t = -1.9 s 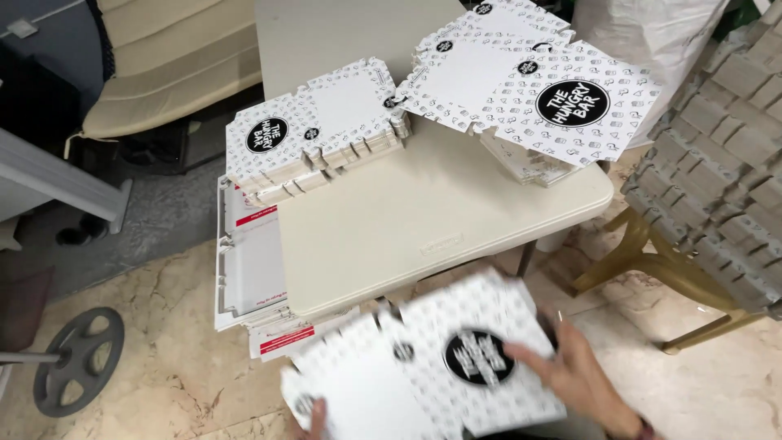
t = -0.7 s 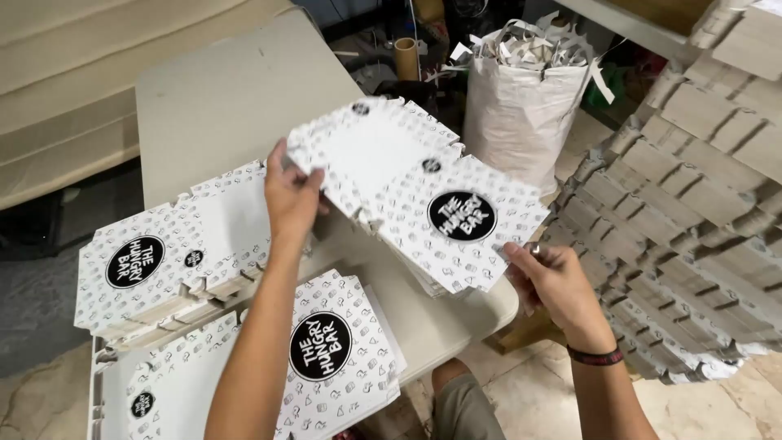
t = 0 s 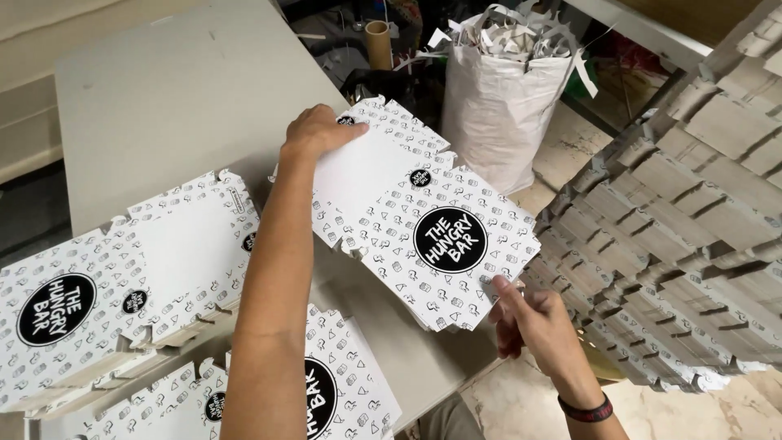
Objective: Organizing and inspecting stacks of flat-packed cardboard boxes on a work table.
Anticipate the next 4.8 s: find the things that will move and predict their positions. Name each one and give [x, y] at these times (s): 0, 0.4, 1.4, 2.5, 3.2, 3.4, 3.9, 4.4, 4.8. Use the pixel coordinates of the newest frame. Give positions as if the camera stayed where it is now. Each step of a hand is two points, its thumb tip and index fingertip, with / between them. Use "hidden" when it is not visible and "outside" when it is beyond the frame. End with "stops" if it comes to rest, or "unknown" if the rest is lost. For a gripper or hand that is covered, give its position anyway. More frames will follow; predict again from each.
bundle of flat Hungry Bar boxes: [403, 208] [405, 206] [410, 206] [446, 352] outside outside outside outside outside
left hand: [368, 127]/[334, 131] [378, 128]/[337, 120] [378, 119]/[332, 100] [256, 259]/[227, 206] outside outside outside outside outside
right hand: [495, 280]/[504, 334] [487, 268]/[494, 327] [488, 274]/[501, 320] [599, 363]/[582, 299] [368, 380]/[381, 299] [398, 372]/[420, 294] [387, 406]/[369, 315] [379, 365]/[366, 292] [380, 432]/[404, 421]

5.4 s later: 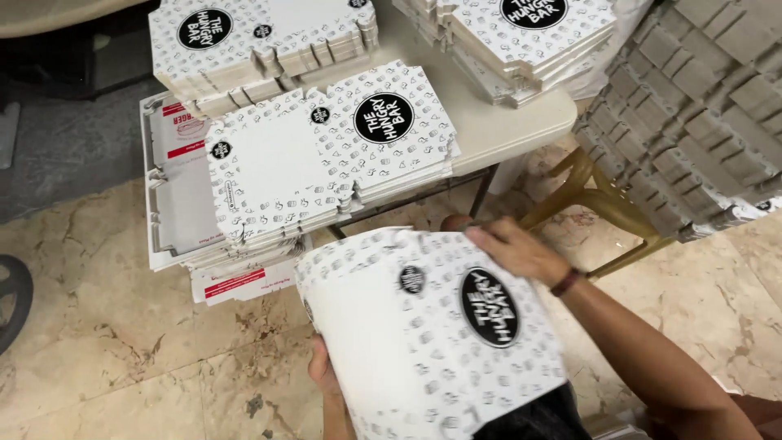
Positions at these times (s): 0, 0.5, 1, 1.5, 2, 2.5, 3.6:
bundle of flat Hungry Bar boxes: [428, 330] [407, 327] [422, 327] [428, 322] [431, 314] [428, 316] [422, 311]
left hand: [324, 332]/[341, 310] [330, 356]/[338, 346] [358, 270]/[367, 302] [323, 293]/[337, 325] [321, 297]/[334, 330] [327, 296]/[335, 329] [334, 290]/[341, 324]
right hand: [469, 230]/[481, 259] [408, 260]/[441, 252] [398, 284]/[412, 274] [466, 300]/[469, 305] [460, 272]/[434, 253] [455, 307]/[435, 279] [453, 299]/[427, 275]

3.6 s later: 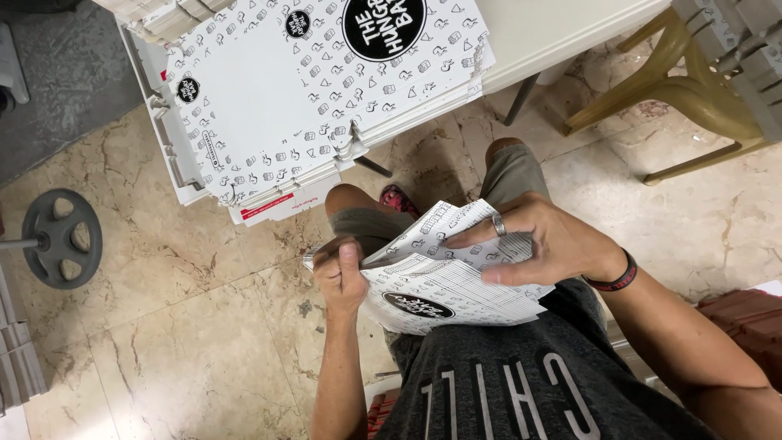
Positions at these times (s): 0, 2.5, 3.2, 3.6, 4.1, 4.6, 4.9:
bundle of flat Hungry Bar boxes: [320, 76] [320, 76] [320, 76] [320, 76] [320, 76] [285, 43] [260, 19]
bundle of flat Hungry Bar boxes: [442, 275] [450, 228] [432, 245] [429, 248] [302, 88] [305, 95] [315, 153]
left hand: [345, 247]/[359, 278] [362, 264]/[370, 253] [350, 262]/[337, 248] [351, 289]/[339, 278] [175, 166]/[143, 154] [191, 102]/[185, 134] [206, 168]/[194, 193]
right hand: [477, 275]/[445, 245] outside [513, 192]/[520, 183] [546, 214]/[537, 196] outside [411, 54]/[451, 55] [455, 87]/[496, 60]

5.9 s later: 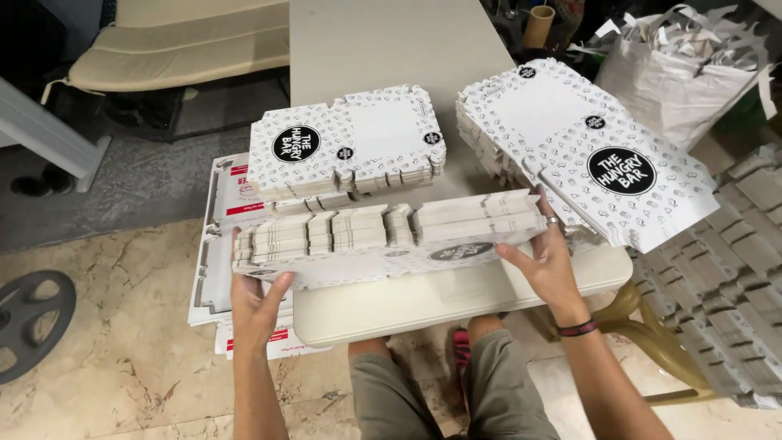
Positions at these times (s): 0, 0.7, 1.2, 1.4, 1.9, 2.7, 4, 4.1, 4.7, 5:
bundle of flat Hungry Bar boxes: [391, 235] [388, 224] [332, 126] [341, 129] [334, 135] [337, 131] [338, 129] [340, 129] [338, 137] [338, 137]
left hand: [290, 274]/[240, 230] [285, 264]/[282, 267] [242, 114]/[221, 126] [249, 124]/[242, 136] [252, 129]/[239, 161] [405, 56]/[386, 61] [417, 67]/[381, 76] [418, 67]/[382, 76] [482, 56]/[463, 40] [531, 72]/[493, 85]
right hand: [499, 247]/[544, 189] [513, 226]/[509, 212] [424, 87]/[428, 99] [426, 94]/[435, 99] [411, 95]/[453, 107] [421, 171]/[445, 141] [423, 162]/[442, 137] [425, 165]/[443, 138] [523, 249]/[577, 189] [724, 191]/[745, 191]

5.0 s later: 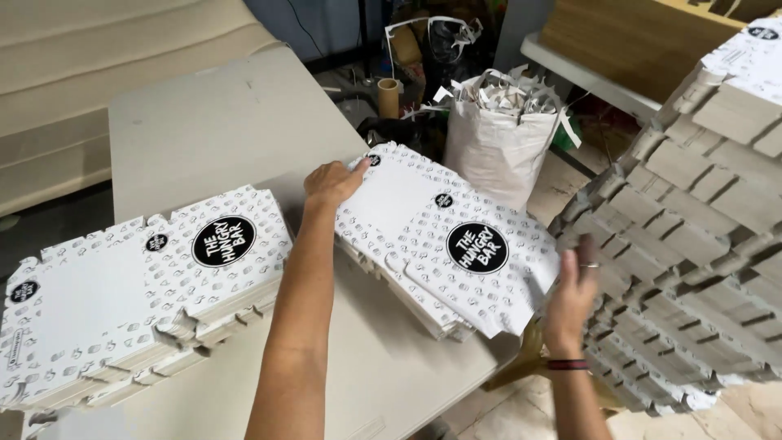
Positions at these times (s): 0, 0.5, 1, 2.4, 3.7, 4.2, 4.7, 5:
thick stack of flat Hungry Bar boxes: [440, 235] [437, 227] [415, 232] [454, 286] [227, 439] [227, 424] [230, 429] [226, 421]
left hand: [373, 161]/[345, 173] [390, 162]/[351, 133] [404, 246]/[348, 251] [397, 387]/[400, 342] outside outside outside outside
right hand: [564, 252]/[581, 240] [497, 187]/[509, 189] [400, 182]/[433, 170] [521, 222]/[577, 200] [360, 317]/[348, 271] [358, 338]/[351, 302] [356, 341]/[360, 271] [341, 332]/[370, 344]

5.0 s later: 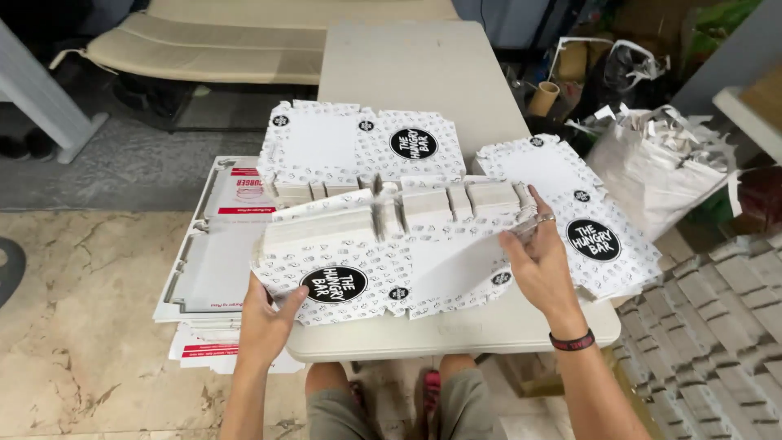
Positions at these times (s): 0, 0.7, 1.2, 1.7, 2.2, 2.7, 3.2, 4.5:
thick stack of flat Hungry Bar boxes: [393, 254] [407, 254] [400, 254] [401, 249] [407, 354] outside outside outside
left hand: [304, 287]/[277, 254] [317, 272]/[285, 239] [318, 286]/[297, 251] [322, 291]/[294, 254] [312, 400]/[285, 386] outside unknown
right hand: [505, 230]/[526, 247] [510, 252]/[532, 209] [513, 252]/[526, 220] [506, 244]/[526, 209] [502, 334]/[545, 337] [432, 407]/[464, 401] [389, 386]/[415, 395] outside

